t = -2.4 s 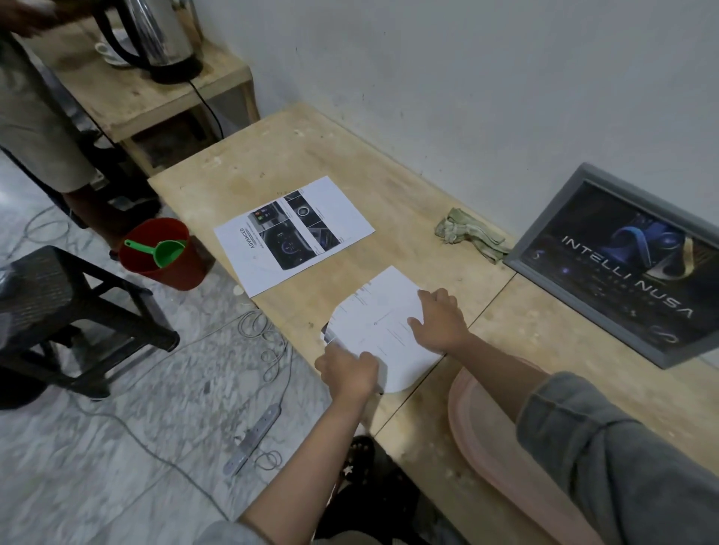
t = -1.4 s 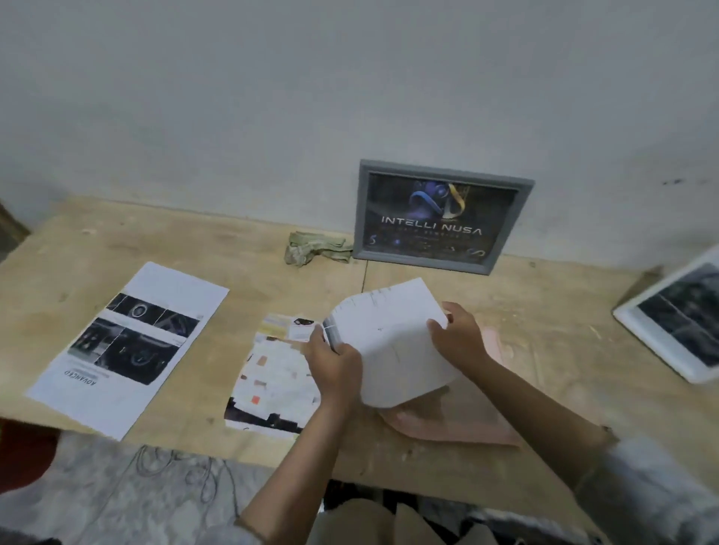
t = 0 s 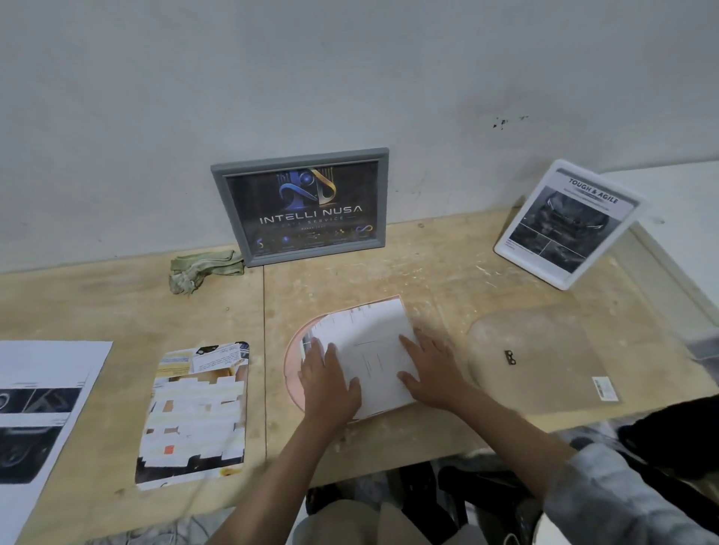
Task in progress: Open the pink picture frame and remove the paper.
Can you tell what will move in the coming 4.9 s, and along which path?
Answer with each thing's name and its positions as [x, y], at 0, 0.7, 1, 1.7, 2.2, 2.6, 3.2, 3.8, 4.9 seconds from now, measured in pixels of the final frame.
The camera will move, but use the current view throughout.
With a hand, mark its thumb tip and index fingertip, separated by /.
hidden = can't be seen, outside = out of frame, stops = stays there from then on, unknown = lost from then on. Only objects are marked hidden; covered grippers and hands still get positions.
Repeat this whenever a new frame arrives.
arched paper with truck photo: [362, 357] [347, 361] [347, 361] [347, 361] hidden hidden hidden hidden hidden
brown arched backing board: [539, 360] [547, 361] [559, 359] [465, 335] [369, 360] [366, 359] [366, 359] [374, 360] [375, 358]
left hand: [355, 374]/[330, 341] [499, 376]/[474, 367] [516, 379]/[490, 354] [411, 340]/[397, 346] [327, 369]/[308, 374] [335, 369]/[312, 374] [336, 380]/[299, 363] [343, 358]/[315, 340] [338, 415]/[313, 330]
right hand: [398, 370]/[403, 331] [561, 362]/[577, 350] [563, 362]/[581, 354] [481, 328]/[501, 327] [398, 357]/[414, 340] [395, 356]/[414, 334] [400, 368]/[414, 343] [392, 347]/[403, 309] [420, 355]/[400, 304]

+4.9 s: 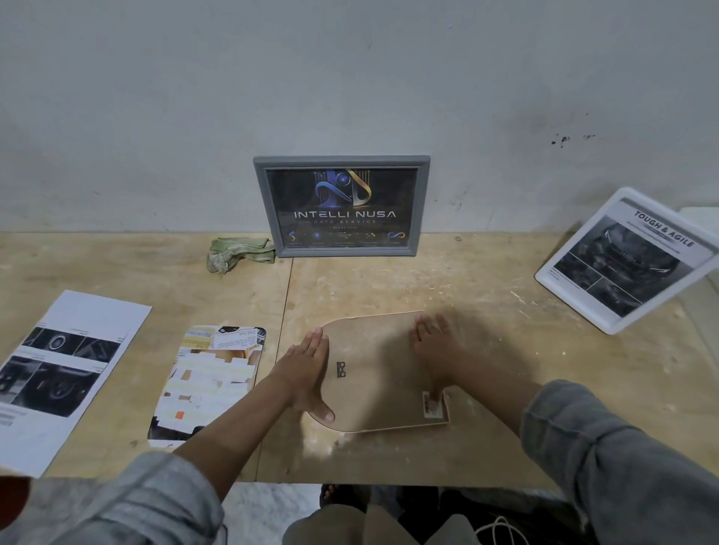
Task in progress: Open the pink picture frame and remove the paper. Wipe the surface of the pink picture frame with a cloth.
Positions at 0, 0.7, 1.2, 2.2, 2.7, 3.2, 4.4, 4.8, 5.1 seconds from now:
arched paper with truck photo: hidden hidden hidden hidden hidden [323, 283] [190, 319] stops
pink arched picture frame: [374, 372] [374, 372] [374, 372] [366, 383] [323, 362] [272, 319] [108, 304] [89, 300] [85, 299]
brown arched backing board: [375, 371] [375, 372] [373, 371] [370, 374] [336, 337] hidden hidden hidden hidden
crumpled green cloth: [238, 253] [238, 253] [238, 253] [238, 253] [238, 253] [238, 253] [238, 253] [225, 255] [195, 230]
left hand: [332, 419]/[323, 330] [353, 426]/[365, 339] [334, 418]/[356, 342] [302, 363]/[304, 369] [265, 329]/[255, 332] [218, 266]/[236, 282] [79, 333]/[110, 341] [72, 329]/[97, 338] [72, 325]/[95, 335]
right hand: [426, 375]/[415, 319] [414, 395]/[389, 332] [415, 412]/[390, 332] [399, 381]/[423, 347] [344, 384]/[353, 344] [344, 278]/[349, 291] [235, 268]/[232, 242] [244, 267]/[236, 257] [216, 234]/[191, 217]

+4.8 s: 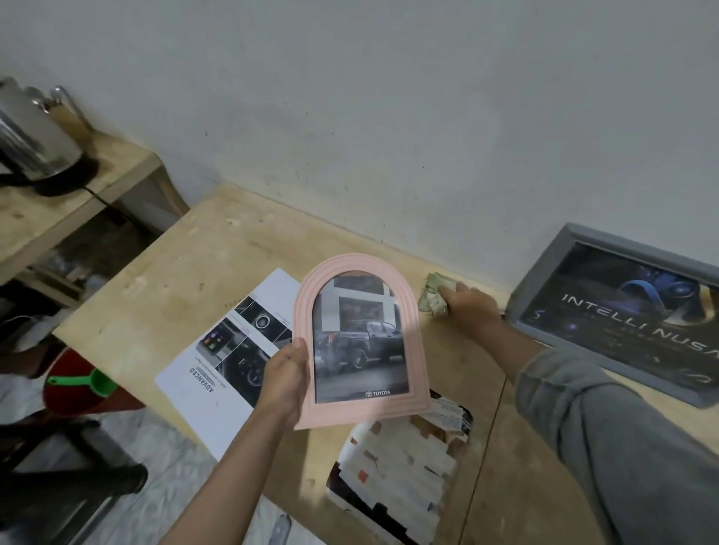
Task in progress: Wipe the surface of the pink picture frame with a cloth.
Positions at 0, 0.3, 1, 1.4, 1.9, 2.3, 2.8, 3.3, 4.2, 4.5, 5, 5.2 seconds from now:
arched paper with truck photo: [359, 339] [366, 342] [534, 413] [665, 442] outside outside outside outside outside outside outside outside
pink arched picture frame: [359, 343] [366, 346] [542, 416] [657, 443] outside outside outside outside outside outside outside outside
crumpled green cloth: [437, 294] [436, 267] [547, 387] [644, 524] outside outside outside outside outside outside outside outside
left hand: [300, 336]/[318, 356] [307, 338]/[325, 359] [449, 390]/[445, 444] [554, 408]/[557, 449] [710, 444]/[683, 473] outside/[659, 437] [642, 413]/[639, 488] outside [701, 459]/[696, 509] [706, 475]/[717, 539] outside outside
right hand: [457, 320]/[450, 304] [463, 285]/[442, 254] [622, 435]/[598, 395] outside outside outside outside outside outside outside outside outside

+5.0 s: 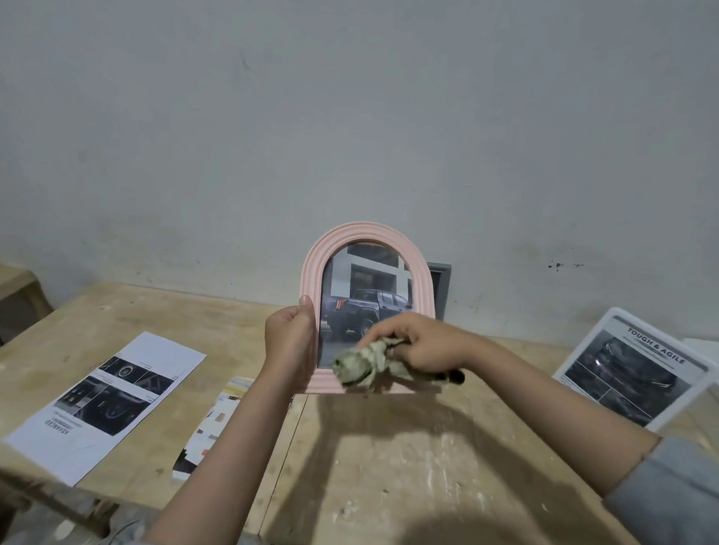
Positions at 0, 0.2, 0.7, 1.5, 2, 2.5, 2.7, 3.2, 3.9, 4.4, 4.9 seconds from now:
arched paper with truck photo: [365, 306] [373, 298] [386, 267] [366, 262] [369, 275] [349, 279] [339, 276] [371, 332] [375, 315] [371, 288] [346, 277]
pink arched picture frame: [366, 309] [373, 300] [380, 295] [368, 275] [369, 279] [348, 282] [338, 279] [372, 332] [375, 318] [370, 292] [345, 279]
crumpled green cloth: [371, 365] [386, 259] [348, 288] [373, 308] [341, 330] [338, 361] [360, 353] [358, 261] [403, 249] [412, 280] [405, 339]
left hand: [305, 296]/[300, 323] [308, 286]/[300, 315] [321, 279]/[318, 316] [303, 257]/[290, 296] [306, 269]/[304, 301] [285, 271]/[276, 303] [274, 268]/[272, 300] [328, 287]/[322, 322] [320, 294]/[314, 330] [315, 288]/[319, 319] [293, 282]/[301, 310]
right hand: [391, 351]/[353, 352] [422, 280]/[391, 246] [395, 319]/[353, 268] [391, 302]/[363, 292] [376, 341]/[332, 311] [385, 356]/[329, 340] [404, 346]/[350, 332] [400, 264]/[353, 232] [443, 283]/[414, 234] [447, 312]/[427, 260] [435, 353]/[411, 309]

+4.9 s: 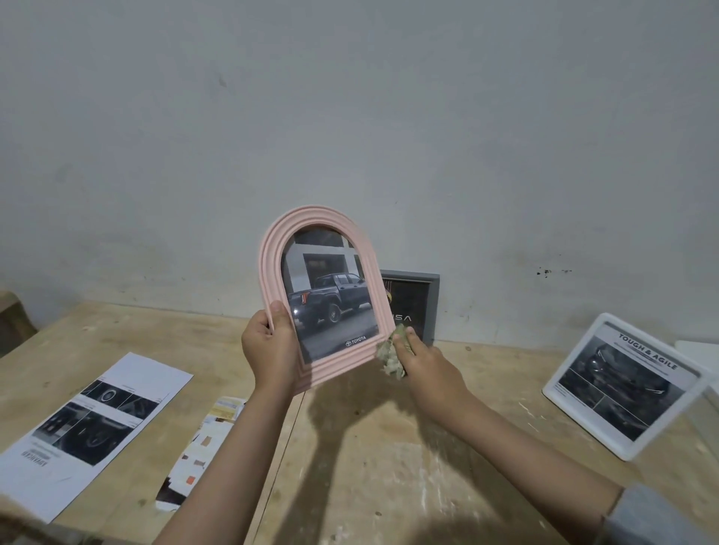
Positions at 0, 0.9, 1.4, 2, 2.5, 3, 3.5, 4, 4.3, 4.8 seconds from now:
arched paper with truck photo: [328, 294] [355, 306] [340, 311] [382, 323] [354, 338] [296, 332] [181, 336] [155, 337] [165, 329] [273, 317]
pink arched picture frame: [327, 297] [353, 315] [340, 324] [385, 358] [358, 353] [296, 333] [178, 338] [153, 338] [163, 330] [271, 314]
crumpled green cloth: [392, 354] [366, 365] [360, 378] [310, 328] [313, 391] [318, 445] [270, 366] [249, 338] [260, 339] [260, 339]
left hand: [273, 302]/[282, 331] [320, 332]/[332, 343] [296, 332]/[310, 338] [312, 338]/[335, 332] [291, 346]/[327, 359] [240, 341]/[255, 351] [129, 344]/[146, 354] [101, 343]/[117, 345] [117, 336]/[120, 342] [229, 305]/[241, 310]
right hand: [423, 368]/[398, 324] [391, 397]/[378, 347] [371, 381]/[351, 361] [360, 351]/[319, 318] [345, 390]/[307, 382] [351, 423]/[318, 431] [288, 360]/[264, 359] [254, 341]/[249, 333] [253, 339]/[255, 314] [309, 318]/[320, 303]

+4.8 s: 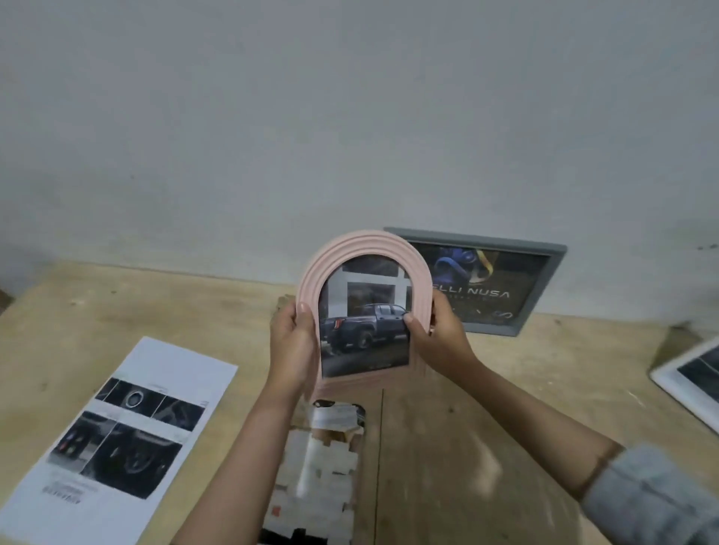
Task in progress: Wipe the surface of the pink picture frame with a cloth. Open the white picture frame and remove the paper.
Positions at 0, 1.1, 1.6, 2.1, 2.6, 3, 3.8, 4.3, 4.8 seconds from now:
arched paper with truck photo: [365, 318] [630, 305] stops
pink arched picture frame: [364, 316] [630, 301] [627, 301] stops
white rectangular picture frame: [694, 380] [694, 380] [694, 380] [714, 374] [704, 374] [690, 377] [534, 419] [477, 478] [458, 480]
left hand: [301, 303]/[318, 310] [602, 272]/[565, 268] [591, 282]/[541, 290] outside/[669, 351] outside outside [579, 432]/[573, 378] [478, 459]/[434, 425] [457, 466]/[410, 423]
right hand: [406, 313]/[415, 290] [638, 320]/[674, 290] [649, 334]/[689, 310] outside outside outside [668, 461]/[654, 459] [571, 516]/[575, 504] [529, 542]/[571, 489]

